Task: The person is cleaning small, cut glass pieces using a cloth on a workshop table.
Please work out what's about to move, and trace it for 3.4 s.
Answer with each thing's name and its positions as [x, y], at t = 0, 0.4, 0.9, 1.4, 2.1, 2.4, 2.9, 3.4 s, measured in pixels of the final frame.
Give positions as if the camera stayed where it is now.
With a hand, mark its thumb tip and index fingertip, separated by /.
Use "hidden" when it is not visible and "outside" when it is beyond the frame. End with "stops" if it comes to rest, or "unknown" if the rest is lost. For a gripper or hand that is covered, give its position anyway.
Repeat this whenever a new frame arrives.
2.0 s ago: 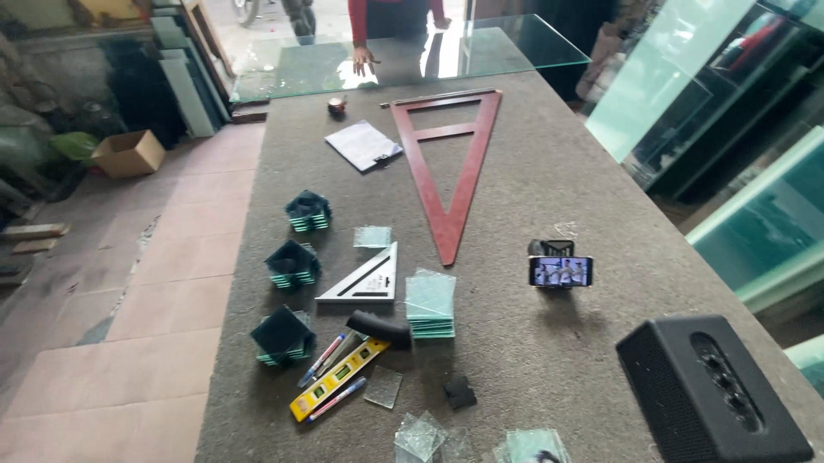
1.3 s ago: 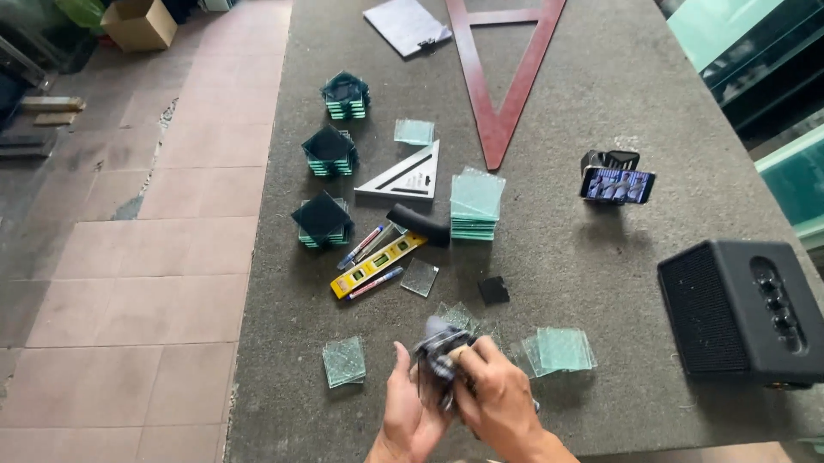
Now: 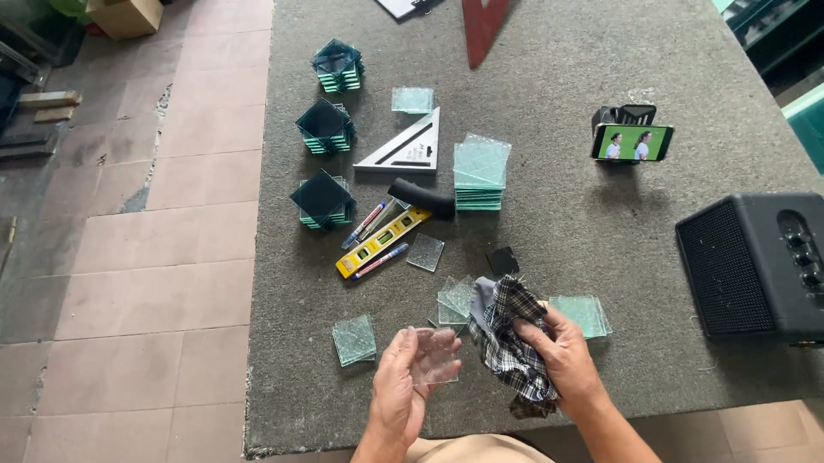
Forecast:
plaid cloth: [512, 342] [493, 366] [496, 428] [500, 427] [505, 428] [499, 434] [565, 333] [628, 235]
small clear glass square: [434, 356] [423, 356] [450, 353] [459, 350] [474, 354] [471, 357] [402, 346] [416, 375]
left hand: [410, 328]/[430, 333] [403, 325]/[416, 339] [465, 352]/[454, 350] [473, 354]/[470, 331] [468, 369]/[477, 336] [465, 366]/[479, 338] [401, 345]/[387, 318] [415, 370]/[403, 349]
right hand: [517, 321]/[510, 307] [499, 346]/[494, 343] [475, 356]/[488, 387] [477, 353]/[478, 384] [474, 354]/[451, 363] [470, 362]/[458, 369] [591, 286]/[588, 288] [533, 319]/[534, 302]

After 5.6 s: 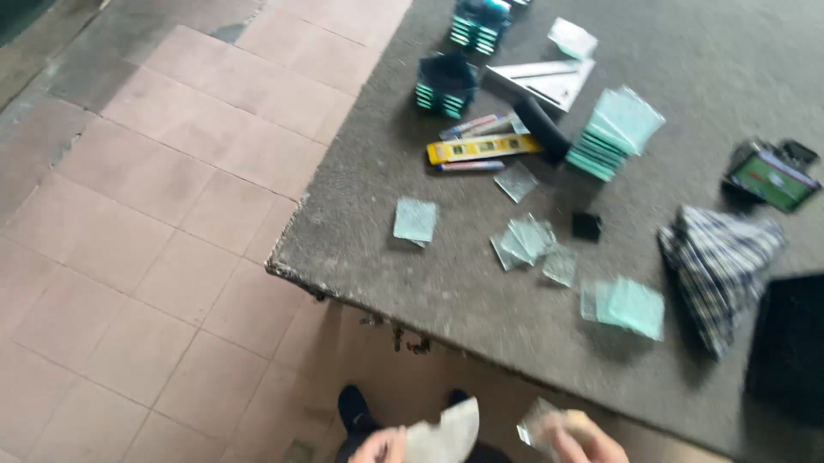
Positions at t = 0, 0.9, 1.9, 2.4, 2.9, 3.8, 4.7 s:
small clear glass square: [541, 424] [528, 343] [508, 294] [461, 301] [464, 316] [470, 337] [466, 352]
half-round grey grinding stone: [442, 435] [474, 333] [449, 311] [456, 316] [455, 307] [462, 315] [459, 322]
left hand: [407, 429]/[401, 432] [435, 298]/[452, 307] [440, 278]/[447, 280] [435, 269]/[448, 280] [443, 265]/[457, 280] [451, 277]/[464, 308] [451, 279]/[464, 308]
right hand: [550, 413]/[540, 410] [530, 362]/[510, 347] [501, 312]/[484, 307] [486, 319]/[470, 304] [490, 326]/[474, 306] [484, 333]/[480, 354] [477, 337]/[485, 363]

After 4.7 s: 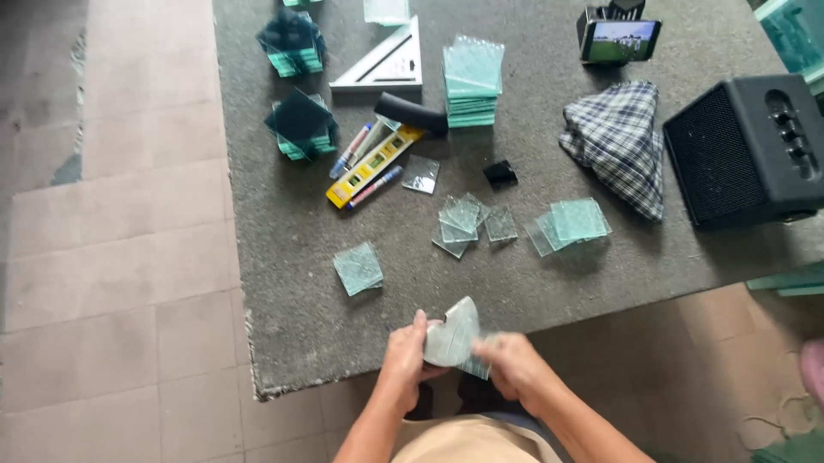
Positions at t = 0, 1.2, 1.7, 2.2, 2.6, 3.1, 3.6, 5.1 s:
small clear glass square: [471, 354] [477, 327] [485, 312] [476, 329] [484, 322] [506, 296] [466, 329] [483, 304]
half-round grey grinding stone: [451, 336] [459, 321] [452, 320] [455, 319] [462, 319] [446, 304] [445, 307] [452, 313]
left hand: [422, 306]/[447, 319] [448, 365]/[443, 313] [443, 337]/[441, 315] [451, 364]/[443, 315] [458, 366]/[448, 315] [447, 349]/[432, 301] [447, 353]/[432, 304] [455, 357]/[438, 316]
right hand: [472, 335]/[491, 353] [472, 336]/[485, 356] [474, 329]/[478, 341] [476, 336]/[484, 353] [482, 330]/[492, 347] [502, 310]/[508, 305] [469, 331]/[479, 321] [476, 313]/[483, 328]

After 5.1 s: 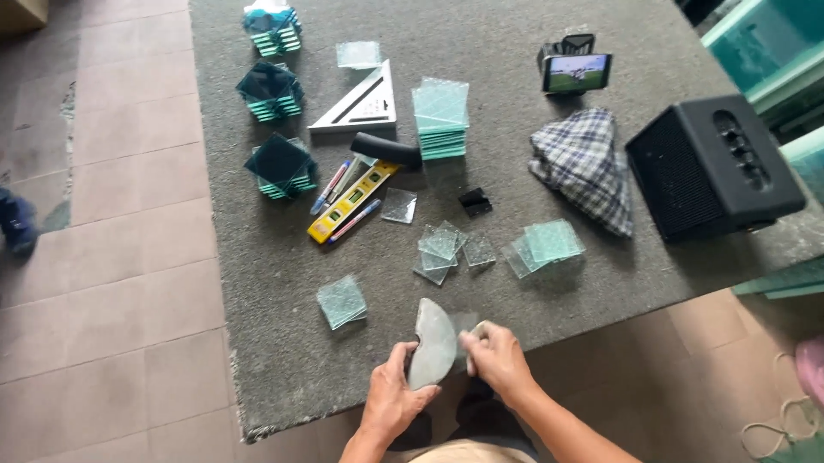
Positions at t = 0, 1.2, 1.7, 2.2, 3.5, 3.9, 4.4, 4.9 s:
small clear glass square: [462, 334] [470, 338] [440, 359] [463, 342] [423, 352] [423, 352] [464, 334] [434, 349]
half-round grey grinding stone: [433, 345] [428, 346] [431, 342] [433, 346] [411, 331] stops
left hand: [438, 390]/[420, 349] [437, 396]/[415, 344] [433, 395]/[416, 351] [435, 394]/[419, 351] [398, 363]/[392, 331] stops
right hand: [455, 344]/[463, 359] [463, 351]/[474, 345] [452, 356]/[460, 383] [453, 350]/[464, 378] [445, 344]/[418, 336] [448, 335]/[424, 326] [459, 322]/[470, 323] [440, 338]/[451, 350]

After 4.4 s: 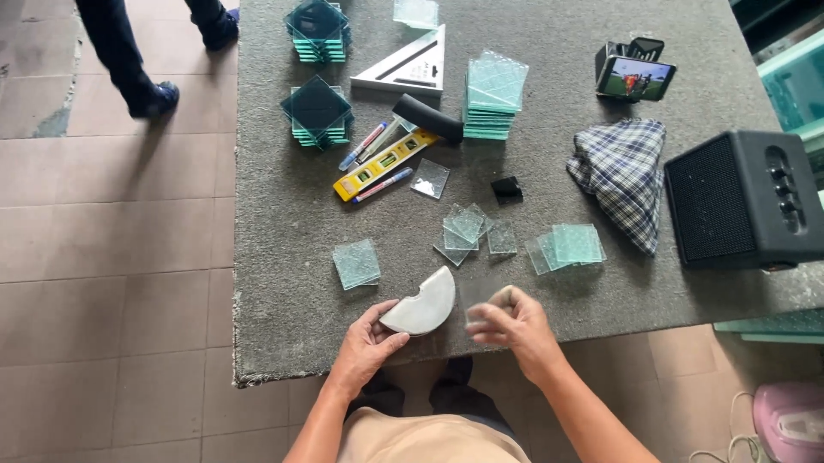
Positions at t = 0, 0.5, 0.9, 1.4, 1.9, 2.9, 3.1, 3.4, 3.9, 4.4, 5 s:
small clear glass square: [482, 319] [445, 328] [486, 291] [452, 318] [445, 334] [442, 318] [442, 315] [441, 310] [456, 320] [453, 328] [448, 303]
right hand: [479, 306]/[490, 310] [453, 319]/[462, 332] [486, 292]/[491, 304] [458, 306]/[470, 317] [455, 312]/[461, 325] [454, 308]/[444, 294] [442, 303]/[434, 292] [449, 323]/[432, 313] [451, 313]/[460, 318] [455, 301]/[460, 312] [451, 320]/[436, 305]

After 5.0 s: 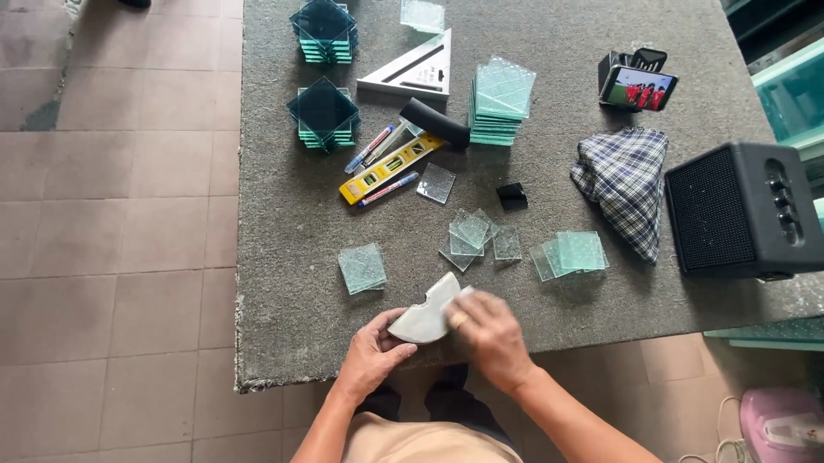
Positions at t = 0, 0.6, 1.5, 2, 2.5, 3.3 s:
plaid cloth: [623, 184] [623, 184] [648, 180] [614, 220] [586, 255] [620, 239]
small clear glass square: [458, 306] [495, 295] [551, 224] [607, 228] [564, 253] [388, 266]
half-round grey grinding stone: [427, 313] [441, 301] stops
left hand: [418, 346]/[414, 311] [452, 326]/[441, 302] [552, 234]/[548, 236] [610, 233]/[610, 241] [576, 263]/[567, 256] [392, 267]/[373, 256]
right hand: [461, 324]/[447, 308] [501, 287]/[505, 302] [650, 182]/[640, 155] [618, 195]/[618, 191] [580, 243]/[576, 246] [618, 227]/[614, 230]

